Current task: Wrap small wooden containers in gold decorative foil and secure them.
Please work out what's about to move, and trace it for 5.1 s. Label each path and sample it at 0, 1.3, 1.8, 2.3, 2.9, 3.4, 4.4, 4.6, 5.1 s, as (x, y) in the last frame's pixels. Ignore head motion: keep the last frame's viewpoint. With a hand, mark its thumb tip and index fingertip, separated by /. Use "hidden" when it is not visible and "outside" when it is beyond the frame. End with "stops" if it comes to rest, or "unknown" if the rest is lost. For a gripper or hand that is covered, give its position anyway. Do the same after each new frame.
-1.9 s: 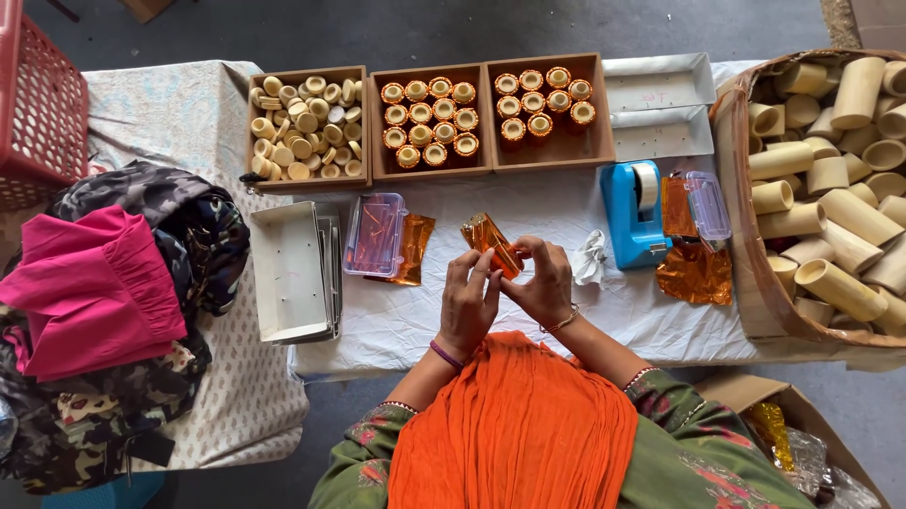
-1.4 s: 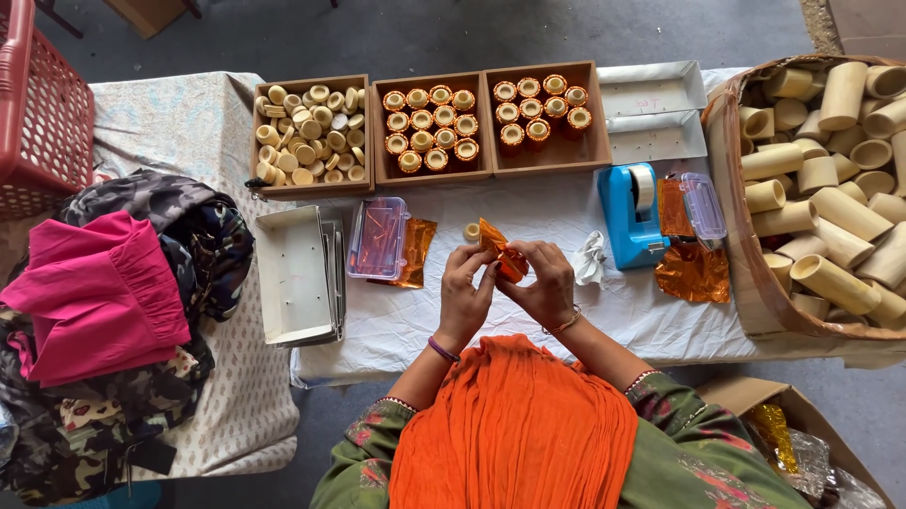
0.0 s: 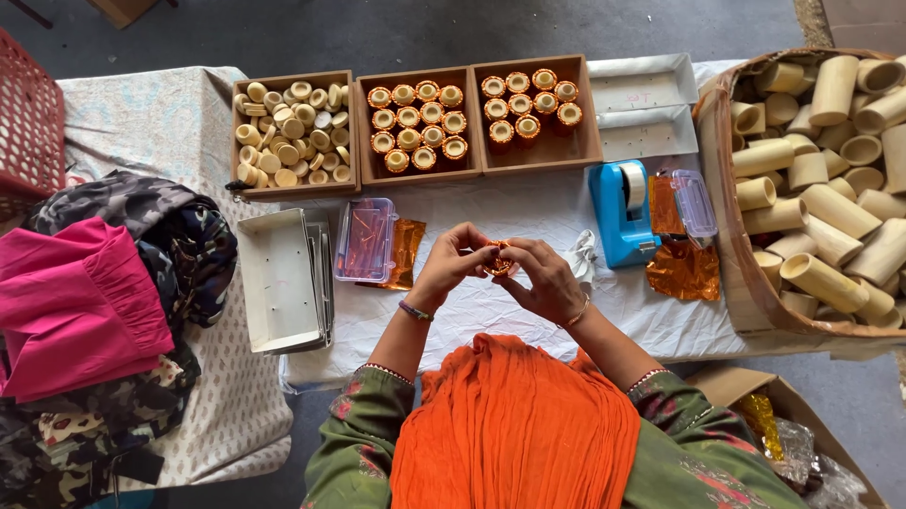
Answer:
foil-wrapped wooden container: (498, 260) (515, 242) (492, 237) (496, 240) (494, 237) (492, 240) (498, 232) (494, 228) (492, 236)
small round wooden lid: hidden hidden (465, 231) (475, 232) (494, 236) (492, 239) (507, 228) (506, 228) (492, 236)
left hand: (490, 245)/(486, 245) (457, 235)/(459, 213) (466, 239)/(462, 230) (475, 239)/(472, 228) (477, 239)/(483, 234) (490, 251)/(486, 227) (511, 230)/(509, 217) (503, 227)/(503, 211) (494, 250)/(490, 224)
right hand: (496, 281)/(502, 249) (503, 256)/(516, 229) (489, 250)/(499, 220) (495, 252)/(499, 237) (499, 253)/(498, 215) (498, 252)/(503, 230) (511, 245)/(508, 220) (514, 237)/(511, 227) (507, 254)/(507, 232)

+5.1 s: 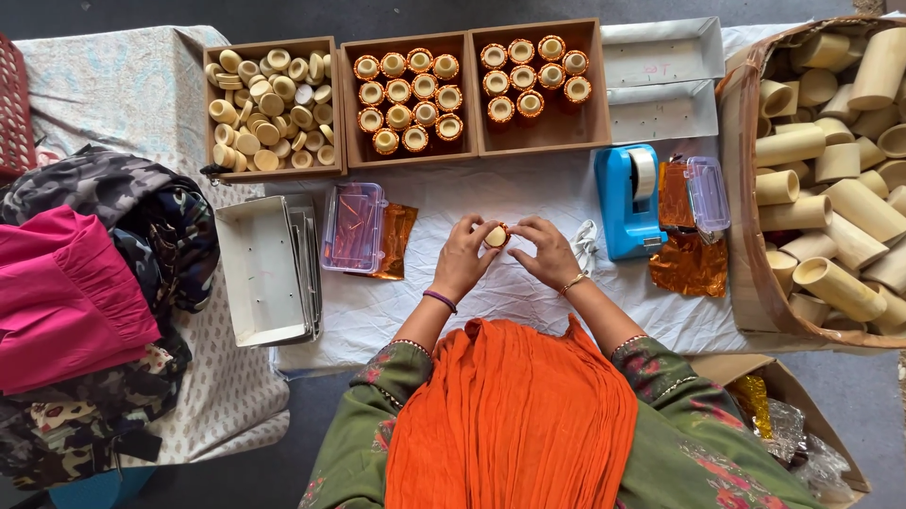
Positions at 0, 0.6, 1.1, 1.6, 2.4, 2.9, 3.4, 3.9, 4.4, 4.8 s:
foil-wrapped wooden container: (495, 236) (497, 241) (491, 239) (492, 239) (494, 245) (502, 241) (555, 157) (560, 106) stops
small round wooden lid: (495, 236) (503, 231) (508, 233) (496, 236) (500, 237) (502, 238) (553, 154) (560, 104) stops
left hand: (497, 251)/(494, 224) (499, 232)/(494, 231) (498, 258)/(487, 222) (499, 252)/(492, 224) (500, 254)/(498, 229) (485, 268)/(472, 231) (468, 293)/(460, 260) (465, 288)/(457, 252) stops
right hand: (510, 254)/(510, 231) (501, 242)/(501, 224) (514, 233)/(516, 220) (499, 234)/(507, 231) (501, 234)/(508, 232) (496, 262)/(507, 211) (546, 172)/(560, 138) (563, 126)/(558, 95) (575, 121)/(565, 78) (719, 160)/(741, 137)

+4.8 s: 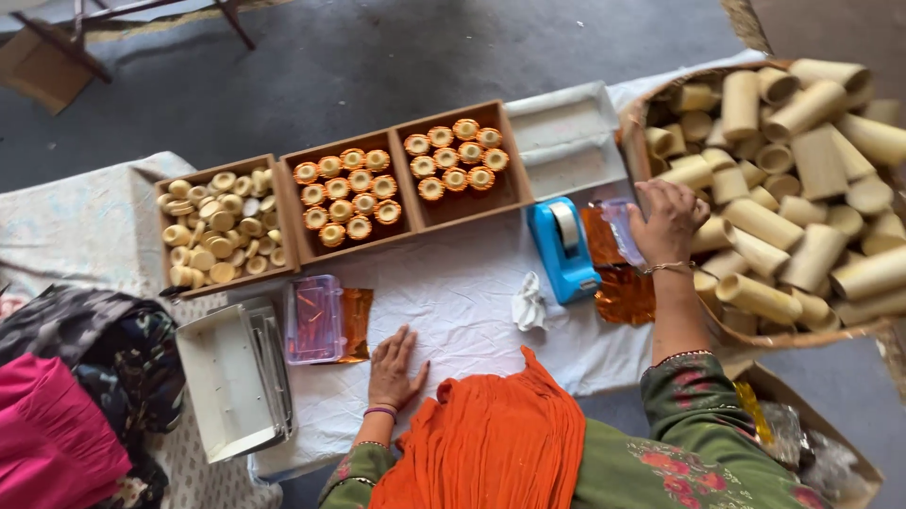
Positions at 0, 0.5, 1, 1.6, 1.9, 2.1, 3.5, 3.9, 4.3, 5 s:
bare wooden container: hidden hidden (591, 225) (441, 349) (442, 326) hidden (461, 321) (465, 323) (472, 330) (454, 327)
white wiping cloth: (529, 303) (529, 303) (529, 303) (515, 309) (487, 307) (461, 314) (471, 322) (483, 322) (489, 324) (461, 313)
left hand: (426, 363)/(414, 331) (434, 371)/(415, 329) (434, 343)/(420, 320) (444, 343)/(436, 342) (429, 322)/(433, 327) (471, 324)/(465, 304) (446, 319)/(452, 319) (444, 324)/(457, 326) (454, 332)/(465, 326) (447, 324)/(452, 317)
right hand: (625, 208)/(637, 186) (673, 200)/(683, 200) (583, 239)/(599, 229) (508, 320)/(508, 304) (486, 334)/(483, 330) (467, 329)/(454, 314) (465, 354)/(458, 317) (472, 341)/(456, 293) (484, 342)/(458, 298) (455, 350)/(439, 302)

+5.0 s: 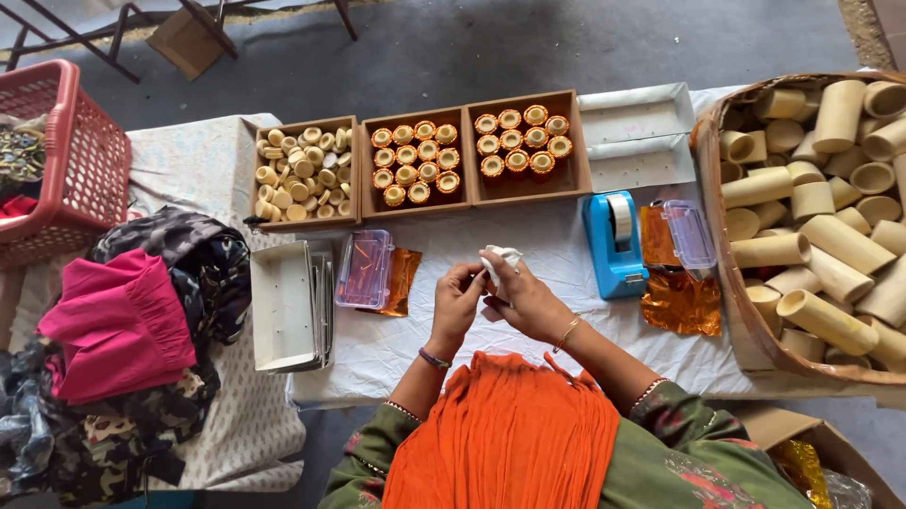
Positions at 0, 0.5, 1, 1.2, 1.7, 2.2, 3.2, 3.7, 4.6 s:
bare wooden container: (491, 280) (492, 283) (498, 281) (506, 282) (515, 285) (510, 279) (503, 281) stops
white wiping cloth: (500, 264) (500, 269) (510, 276) (518, 275) (519, 267) (514, 263) stops
left hand: (486, 276)/(492, 272) (486, 275)/(488, 273) (487, 278)/(491, 278) (497, 278)/(501, 279) (512, 281)/(512, 284) (506, 282)/(509, 279) stops
right hand: (488, 303)/(482, 252) (489, 302)/(484, 251) (493, 309)/(490, 254) (503, 310)/(497, 254) (511, 307)/(510, 253) (504, 292)/(507, 254) (495, 304)/(495, 252) (496, 306)/(493, 259) (495, 307)/(492, 251)

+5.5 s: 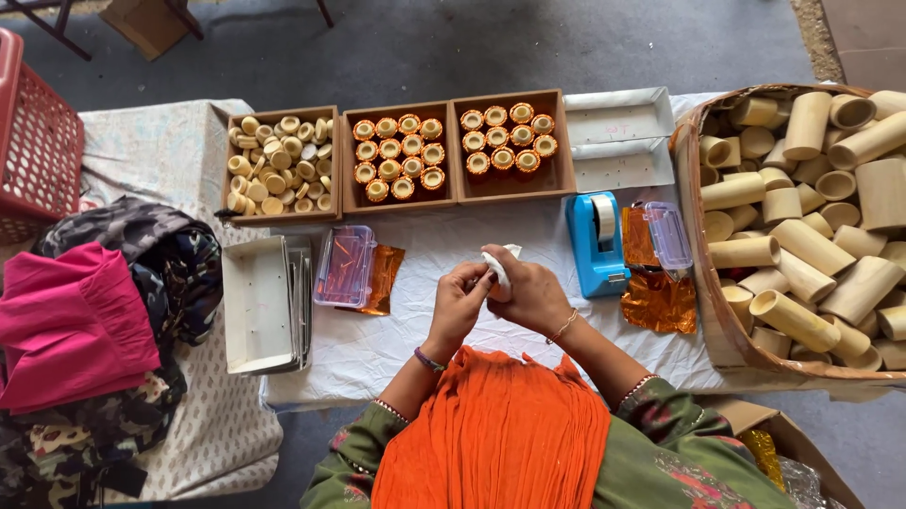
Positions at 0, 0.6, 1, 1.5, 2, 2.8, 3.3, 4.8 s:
bare wooden container: (494, 281) (513, 284) (503, 284) (507, 282) (505, 287) (511, 287) (510, 287) (504, 291)
white wiping cloth: (500, 264) (523, 275) (511, 273) (518, 274) (513, 277) (521, 278) (522, 279) (511, 281)
left hand: (492, 276)/(500, 271) (500, 285)/(510, 281) (492, 283)/(502, 278) (496, 283)/(504, 279) (499, 288)/(505, 284) (502, 299)/(509, 289) (504, 297)/(512, 290) (497, 288)/(503, 286)
right hand: (488, 303)/(485, 252) (507, 312)/(493, 274) (490, 309)/(481, 263) (500, 309)/(485, 266) (494, 314)/(485, 275) (503, 320)/(485, 282) (502, 321)/(489, 283) (487, 318)/(492, 266)

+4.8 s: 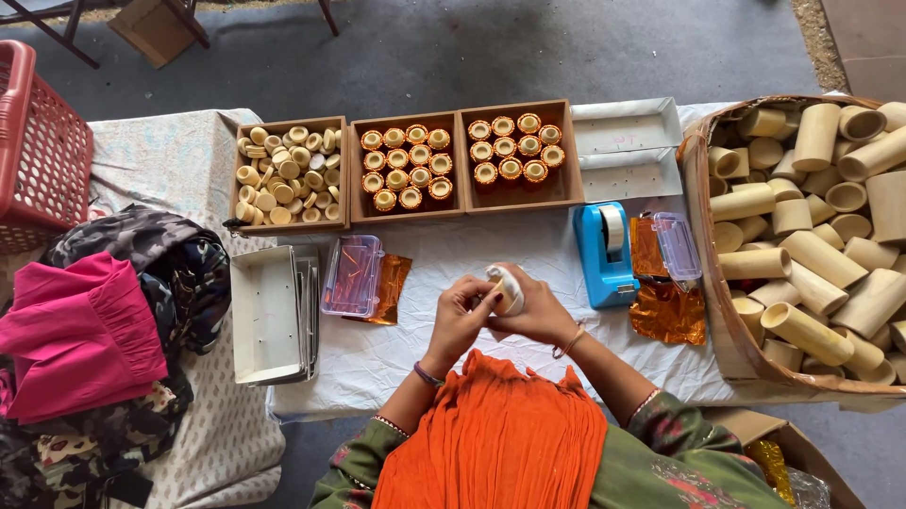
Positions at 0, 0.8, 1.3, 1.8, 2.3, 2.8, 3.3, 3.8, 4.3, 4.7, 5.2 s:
bare wooden container: (503, 296) (508, 290) (510, 290) (504, 285) (508, 291) (525, 281) (491, 284) (492, 287) (498, 271) (496, 283) (498, 281)
white wiping cloth: (510, 286) (520, 280) (520, 280) (511, 271) (511, 276) (490, 268) (517, 271) (508, 290) stops
left hand: (495, 292)/(502, 290) (494, 291)/(502, 289) (502, 289)/(503, 292) (507, 288)/(507, 279) (506, 287)/(502, 287) (537, 311)/(553, 302) (491, 281)/(492, 259) (489, 269)/(495, 272) (482, 246)/(497, 263) (481, 255)/(498, 271) (483, 258)/(497, 273)
right hand: (486, 323)/(491, 271) (496, 320)/(487, 275) (497, 322)/(493, 268) (496, 310)/(497, 253) (492, 317)/(490, 261) (535, 261)/(489, 276) (541, 249)/(530, 255) (505, 291)/(501, 286) (502, 287)/(509, 278) (492, 301)/(504, 284) (495, 299)/(503, 283)

